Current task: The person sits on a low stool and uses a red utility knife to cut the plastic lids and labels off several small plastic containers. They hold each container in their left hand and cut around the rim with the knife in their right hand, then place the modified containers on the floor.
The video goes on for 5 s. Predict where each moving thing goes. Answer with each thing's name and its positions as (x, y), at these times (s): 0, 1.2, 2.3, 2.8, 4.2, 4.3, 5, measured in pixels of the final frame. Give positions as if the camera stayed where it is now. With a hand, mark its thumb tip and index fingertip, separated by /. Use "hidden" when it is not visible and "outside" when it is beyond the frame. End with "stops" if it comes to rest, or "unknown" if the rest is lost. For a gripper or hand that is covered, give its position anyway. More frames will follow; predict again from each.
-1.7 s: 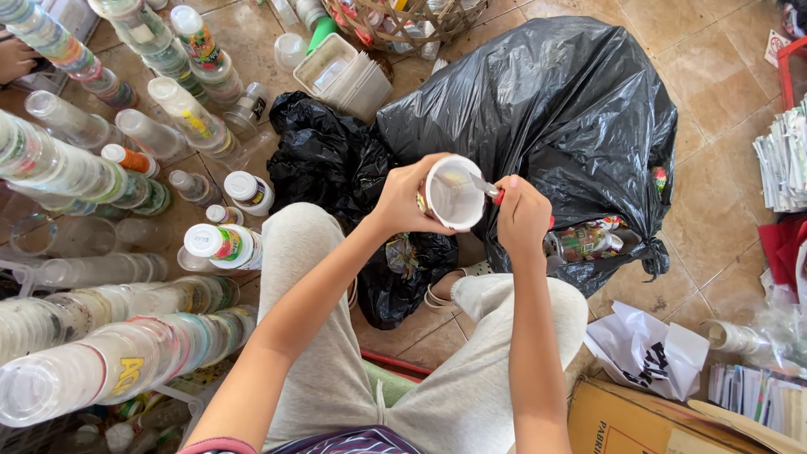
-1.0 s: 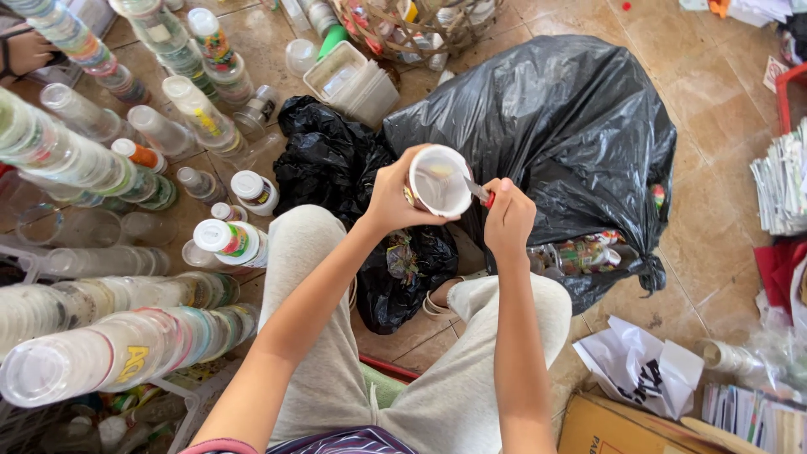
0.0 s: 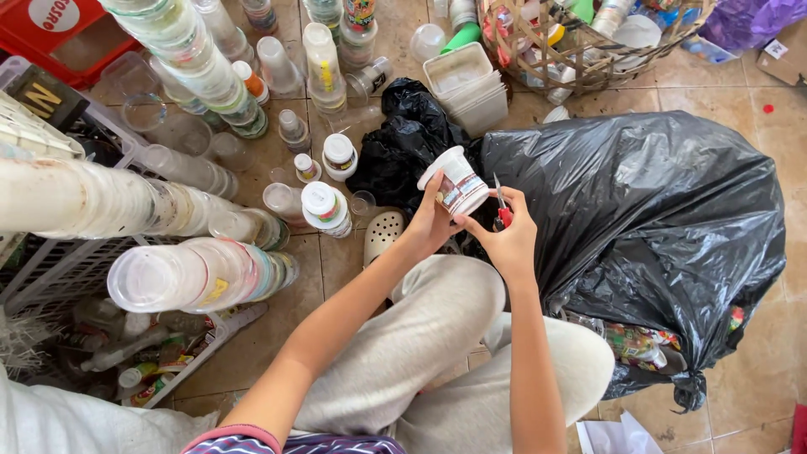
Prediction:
red utility knife: (502, 214) (371, 156) (578, 301) (643, 368) (654, 400) (653, 405) (629, 333)
white plastic cup with brown label: (455, 184) (336, 143) (336, 155) stops
white plastic cup with brown and yellow label: hidden hidden hidden hidden (565, 327) (587, 325) (598, 303)
left hand: (437, 171)/(462, 176) (379, 204)/(390, 206) (553, 265)/(556, 267) (576, 304)/(568, 299) (576, 341)/(558, 309) (597, 346)/(580, 307) (587, 284)/(599, 253)
right hand: (456, 222)/(492, 195) (347, 153)/(342, 138) (611, 282)/(589, 271) (671, 354)/(676, 357) (652, 381)/(662, 394) (652, 382)/(663, 395) (572, 323)/(614, 328)

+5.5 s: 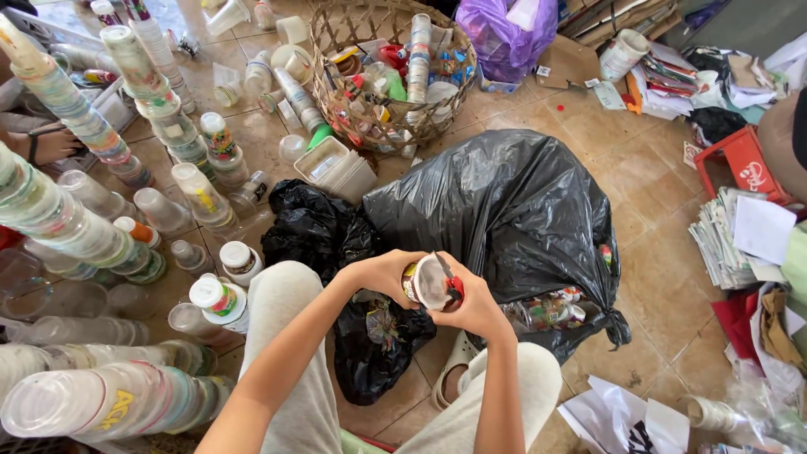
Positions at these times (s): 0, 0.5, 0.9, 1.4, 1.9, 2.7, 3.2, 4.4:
red utility knife: (453, 285) (450, 289) (485, 279) (473, 277) (468, 279) (481, 276) (478, 277) (459, 270)
white plastic cup with brown and yellow label: (427, 281) (426, 288) (421, 258) (427, 271) (430, 274) (431, 276) (401, 244) (410, 264)
left hand: (414, 312)/(429, 275) (419, 329)/(441, 263) (423, 287)/(424, 234) (434, 287)/(435, 245) (438, 288)/(439, 245) (436, 288)/(442, 250) (411, 263)/(401, 213) (414, 265)/(414, 230)
right hand: (431, 316)/(436, 253) (432, 318)/(442, 296) (452, 274)/(476, 288) (453, 262)/(462, 282) (449, 263)/(459, 284) (457, 265)/(474, 273) (448, 273)/(471, 278) (448, 255)/(447, 266)

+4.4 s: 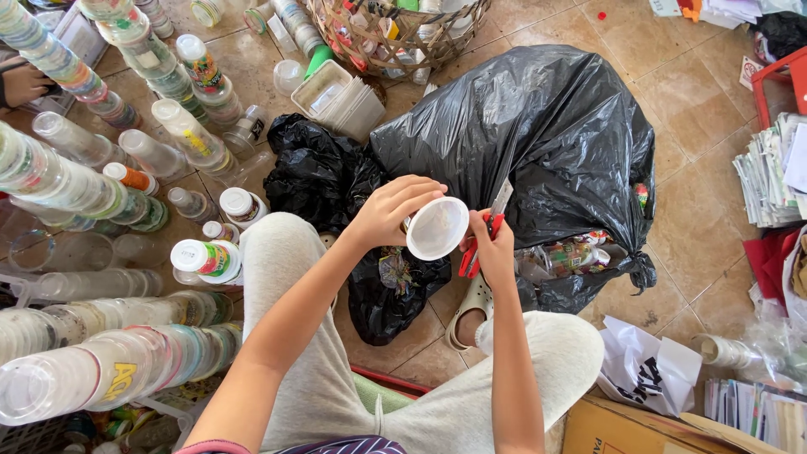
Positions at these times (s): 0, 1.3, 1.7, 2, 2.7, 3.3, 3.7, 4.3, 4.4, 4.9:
red utility knife: (487, 230) (462, 259) (465, 291) (468, 256) (468, 235) (487, 242) (483, 230) (380, 190) (370, 183) (290, 166)
white plastic cup with brown and yellow label: (435, 227) (445, 218) (449, 230) (442, 222) (428, 218) (429, 243) (416, 172) (341, 186) (333, 185) (288, 190)
left hand: (439, 227)/(441, 188) (432, 228)/(460, 189) (438, 236)/(469, 205) (433, 234)/(458, 196) (412, 242)/(436, 192) (415, 270)/(435, 225) (438, 203)/(407, 151) (318, 173)/(356, 184) (311, 172)/(350, 182) (271, 210)/(314, 203)
right hand: (475, 213)/(473, 225) (452, 233)/(453, 242) (447, 239)/(437, 239) (451, 235)/(450, 235) (451, 232)/(462, 229) (448, 237)/(457, 236) (485, 212)/(483, 207) (346, 212)/(366, 171) (342, 210)/(358, 164) (279, 201)/(266, 153)

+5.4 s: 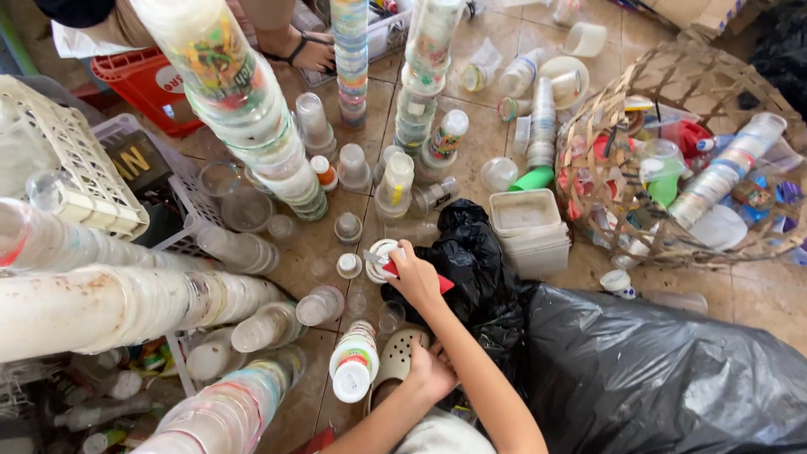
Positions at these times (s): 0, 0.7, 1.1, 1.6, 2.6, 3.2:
red utility knife: (406, 271) (416, 289) (465, 303) outside outside outside
left hand: (417, 336)/(447, 339) (407, 325)/(420, 331) (438, 330)/(437, 334) outside outside outside
right hand: (390, 277)/(393, 256) (408, 289)/(396, 266) (445, 291)/(448, 262) outside outside outside

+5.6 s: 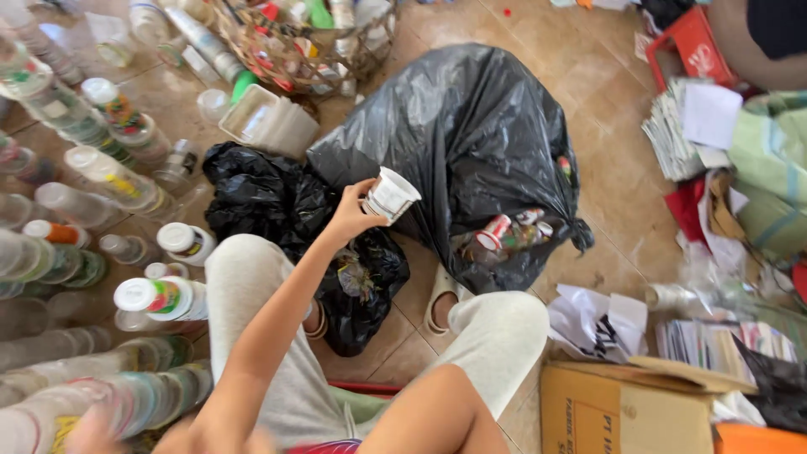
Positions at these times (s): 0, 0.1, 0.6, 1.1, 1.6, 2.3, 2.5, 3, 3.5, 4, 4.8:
red utility knife: hidden (330, 362) (424, 209) (426, 211) (420, 210) (417, 219) (420, 219) (433, 214) (427, 218) (437, 204) (429, 307)
white plastic cup with dark brown label: (390, 197) (388, 193) (351, 193) (360, 198) (363, 207) (350, 196) (349, 198) (350, 196) (362, 210) (377, 226) (353, 194)
left hand: (386, 220)/(374, 182) (386, 222)/(374, 182) (358, 197)/(333, 164) (363, 191)/(352, 163) (364, 238)/(358, 177) (365, 224)/(346, 165) (361, 224)/(347, 169) (365, 223)/(346, 166) (373, 237)/(364, 181) (377, 258)/(385, 193) (360, 224)/(350, 164)
right hand: (240, 402)/(275, 367) (285, 299)/(313, 279) (411, 188)/(403, 182) (405, 199)/(404, 194) (390, 211)/(398, 204) (393, 206)/(409, 221) (393, 204)/(410, 221) (422, 198)/(426, 220) (413, 201)/(421, 224) (433, 189)/(435, 211) (453, 270)/(444, 283)

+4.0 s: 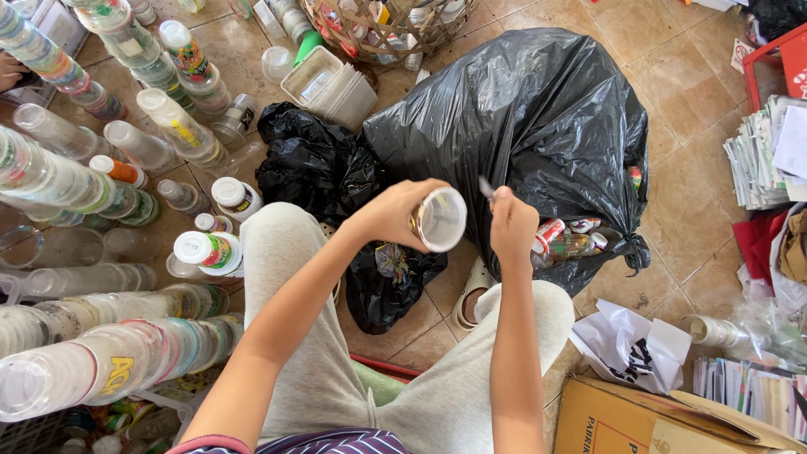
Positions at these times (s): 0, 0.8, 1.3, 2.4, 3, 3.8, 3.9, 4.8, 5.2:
red utility knife: (502, 207) (468, 307) (535, 228) (465, 220) (480, 221) (488, 225) (476, 219) (459, 216) (465, 207)
white plastic cup with dark brown label: (436, 219) (415, 181) (417, 192) (423, 182) (439, 171) (436, 163) (428, 156) (433, 162) (438, 171)
left hand: (430, 253)/(450, 187) (417, 214)/(417, 150) (423, 227)/(424, 163) (417, 210)/(427, 148) (455, 216)/(425, 139) (446, 209)/(425, 128) (444, 199)/(412, 119) (455, 200)/(412, 129) (455, 212)/(426, 132)
right hand: (502, 190)/(498, 213) (498, 274)/(488, 286) (567, 200)/(553, 204) (451, 195)/(447, 201) (473, 195)/(467, 205) (482, 198)/(477, 212) (468, 197)/(459, 213) (487, 201)/(446, 218) (495, 192)/(452, 213)

